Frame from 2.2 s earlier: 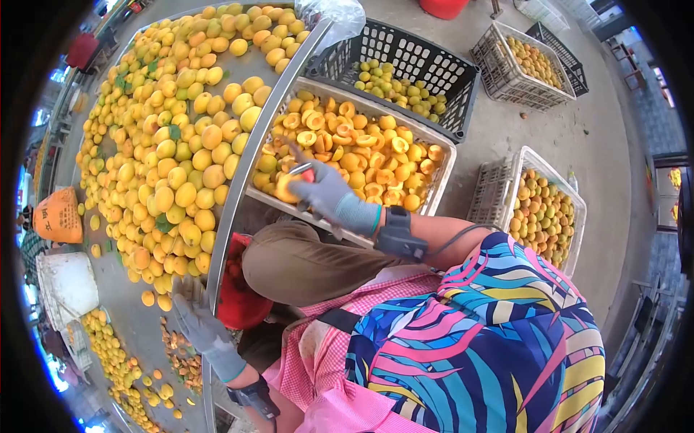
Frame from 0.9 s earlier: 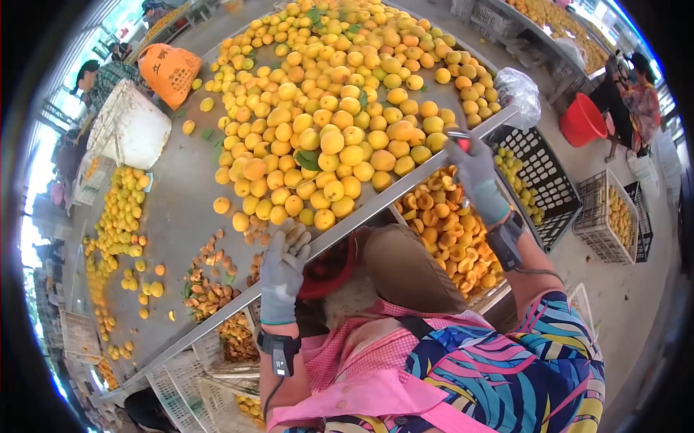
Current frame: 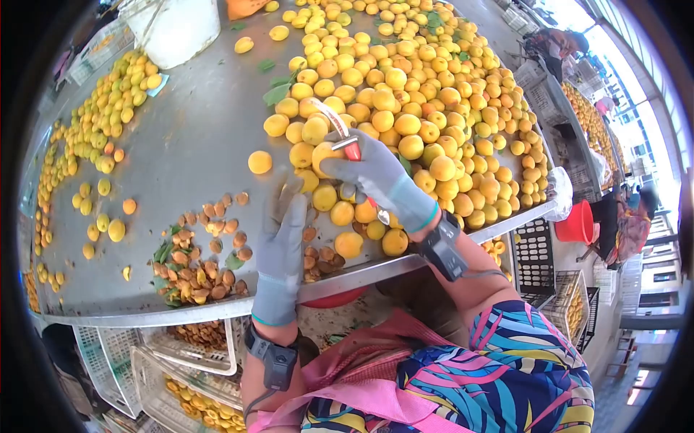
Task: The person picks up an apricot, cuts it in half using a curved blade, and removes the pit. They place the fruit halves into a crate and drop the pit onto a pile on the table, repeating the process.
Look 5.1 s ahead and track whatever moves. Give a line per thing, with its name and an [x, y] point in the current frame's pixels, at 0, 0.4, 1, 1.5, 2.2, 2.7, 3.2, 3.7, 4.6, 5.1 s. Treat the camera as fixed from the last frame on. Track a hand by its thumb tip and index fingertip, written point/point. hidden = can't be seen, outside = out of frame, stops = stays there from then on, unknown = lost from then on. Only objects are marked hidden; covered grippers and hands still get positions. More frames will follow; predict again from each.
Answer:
curved knife with red handle: [350, 146] [375, 187] [349, 209] [331, 210] [331, 209] [344, 211] [339, 228] [337, 229] [334, 237] [332, 237]
apricot: [327, 159] [305, 208] [316, 207] [310, 213] [301, 222] [299, 212] [303, 209] [307, 218] [302, 233] [303, 231]
left hand: [293, 198]/[289, 177] [283, 209]/[299, 187] [292, 210]/[320, 190] [313, 229]/[308, 201] [310, 232]/[296, 199] [282, 223]/[297, 189] [290, 222]/[309, 192] [312, 232]/[301, 196] [319, 250]/[299, 208] [320, 244]/[298, 205]
right hand: [326, 169]/[331, 148] [355, 200]/[343, 175] [348, 219]/[340, 182] [332, 224]/[328, 179] [333, 213]/[315, 196] [357, 207]/[320, 199] [335, 243]/[335, 190] [334, 248]/[334, 190] [332, 258]/[320, 200] [333, 251]/[319, 200]

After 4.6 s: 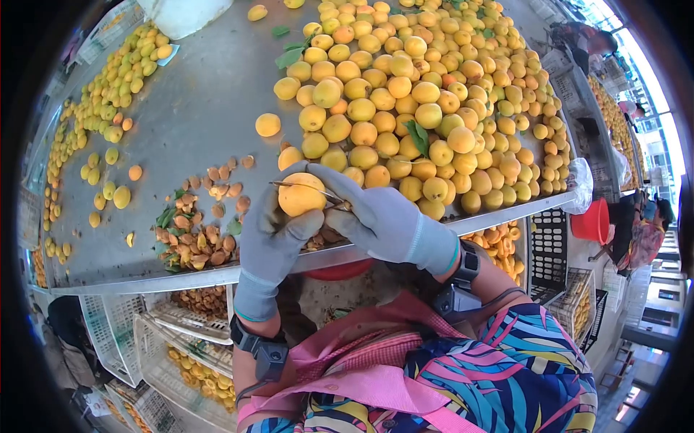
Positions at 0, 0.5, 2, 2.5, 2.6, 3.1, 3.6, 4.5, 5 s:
curved knife with red handle: [337, 201] [336, 202] [347, 196] [358, 176] [357, 182] [398, 137] [371, 149] [367, 113] [364, 115]
apricot: [301, 195] [303, 192] [308, 193] [314, 182] [314, 186] [318, 204] [320, 205] [332, 206] [331, 205]
left hand: [318, 213]/[302, 169] [320, 207]/[300, 165] [320, 203]/[310, 180] [284, 200]/[298, 172] [292, 200]/[297, 172] [318, 206]/[315, 187] [332, 212]/[332, 192] [343, 212]/[341, 197] [345, 213]/[343, 197]
right hand: [333, 224]/[324, 160] [336, 217]/[323, 161] [338, 212]/[328, 170] [354, 187]/[339, 171] [353, 194]/[335, 181] [361, 156]/[346, 152] [338, 149]/[320, 123] [372, 95]/[342, 114] [358, 105]/[336, 118]

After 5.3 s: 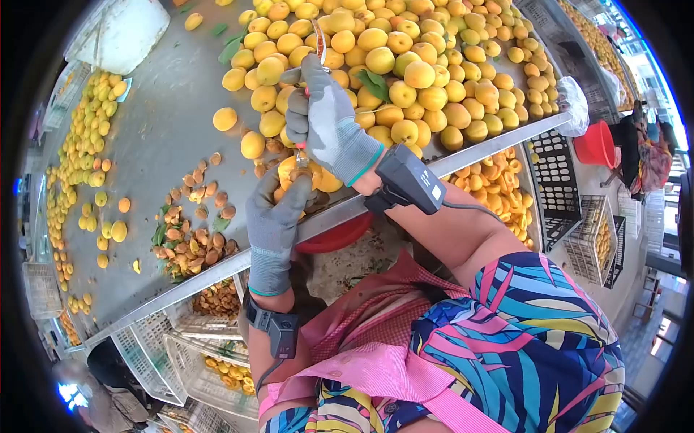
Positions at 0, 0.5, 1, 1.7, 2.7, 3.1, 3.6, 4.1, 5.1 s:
curved knife with red handle: [312, 81] [317, 97] [305, 82] [376, 177] [480, 169] [458, 156] [516, 210] [544, 195] [445, 42]
apricot: [293, 174] [293, 176] [258, 178] [319, 208] [468, 162] hidden hidden hidden hidden
left hand: [301, 178]/[300, 163] [307, 178]/[290, 146] [225, 171]/[255, 149] [279, 189]/[301, 165] [407, 221]/[398, 191] [379, 220]/[374, 195] [420, 217]/[413, 192] [386, 210]/[380, 184] [265, 130]/[270, 112]
right hand: [312, 57]/[293, 84] [323, 68]/[304, 86] [280, 78]/[275, 86] [369, 206]/[362, 193] [472, 161]/[469, 162] [449, 150]/[450, 151] [510, 204]/[509, 205] [540, 196]/[538, 196] [436, 51]/[439, 48]

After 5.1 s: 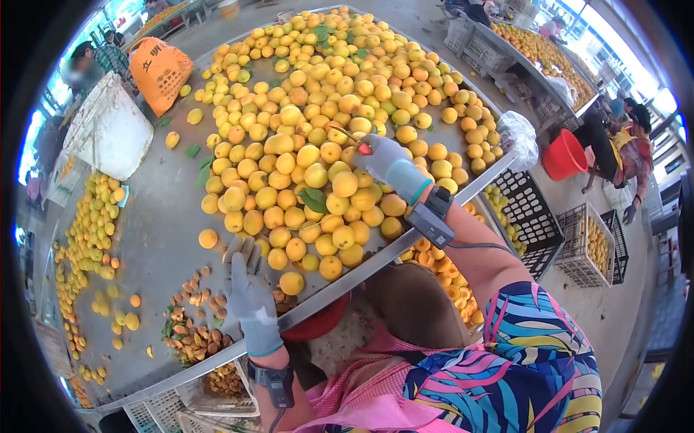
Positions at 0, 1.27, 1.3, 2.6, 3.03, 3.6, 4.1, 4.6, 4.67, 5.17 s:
curved knife with red handle: [362, 146] [222, 283] [222, 283] [234, 291] [233, 268] [232, 284] [235, 284] [235, 289] stops
apricot: [291, 283] [232, 289] [236, 287] [241, 293] [223, 296] [226, 296] [229, 293] [219, 293] [223, 292] [238, 287]
left hand: [235, 259]/[237, 241] [229, 303]/[228, 286] [238, 304]/[230, 289] [251, 307]/[233, 293] [207, 308]/[227, 284] [212, 313]/[220, 278] [226, 300]/[224, 281] [208, 300]/[220, 288] [221, 299]/[223, 288] [243, 308]/[224, 294]
right hand: [354, 159]/[360, 152] [225, 296]/[215, 271] [226, 296]/[214, 271] [233, 278]/[237, 303] [230, 272]/[230, 278] [233, 295]/[222, 265] [249, 299]/[227, 269] [236, 299]/[223, 274] [239, 300]/[224, 275] [243, 309]/[223, 282]

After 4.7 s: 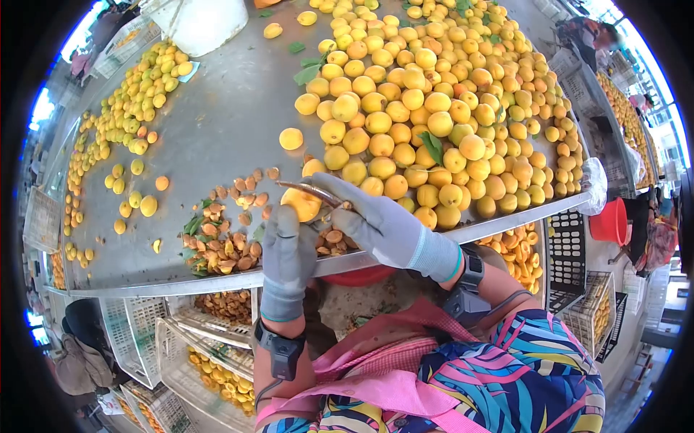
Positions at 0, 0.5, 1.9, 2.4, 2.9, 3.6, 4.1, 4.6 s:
curved knife with red handle: [340, 205] [341, 208] [327, 203] [337, 205] [338, 205] [334, 203] [362, 184] [369, 174]
apricot: [300, 202] [314, 205] [309, 202] [314, 204] [316, 196] [296, 192] [341, 182] [330, 181]
left hand: [300, 209]/[306, 197] [318, 229]/[302, 204] [308, 212]/[315, 204] [324, 226]/[315, 212] [306, 197]/[328, 188] [319, 204]/[304, 180] [352, 189]/[339, 173] [329, 203]/[334, 184]
right hand: [340, 216]/[326, 179] [339, 230]/[321, 188] [331, 230]/[329, 181] [340, 227]/[334, 174] [342, 225]/[337, 173] [334, 225]/[333, 173] [367, 212]/[359, 180] [373, 191]/[354, 177]

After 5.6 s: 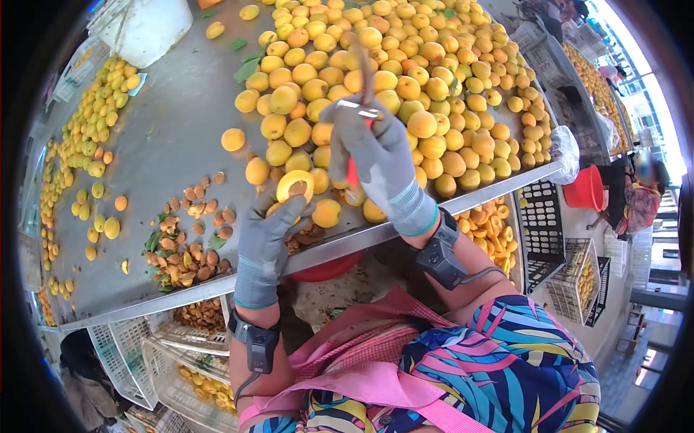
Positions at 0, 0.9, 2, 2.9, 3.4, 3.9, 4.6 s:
curved knife with red handle: [361, 111] [372, 115] [357, 119] [362, 216] [502, 274] [505, 273] [468, 291]
apricot: [293, 192] [321, 204] [322, 199] [318, 232] [490, 278] [493, 273] hidden
left hand: [296, 198]/[295, 185] [329, 209]/[333, 194] [333, 207]/[325, 181] [278, 219]/[300, 200] [471, 290]/[461, 255] [407, 283]/[408, 257] [378, 279]/[385, 257]
right hand: [334, 132]/[323, 130] [337, 122]/[324, 132] [368, 92]/[350, 117] [356, 237]/[350, 224] [501, 280]/[492, 268] [497, 272]/[498, 267] [462, 297]/[462, 292]

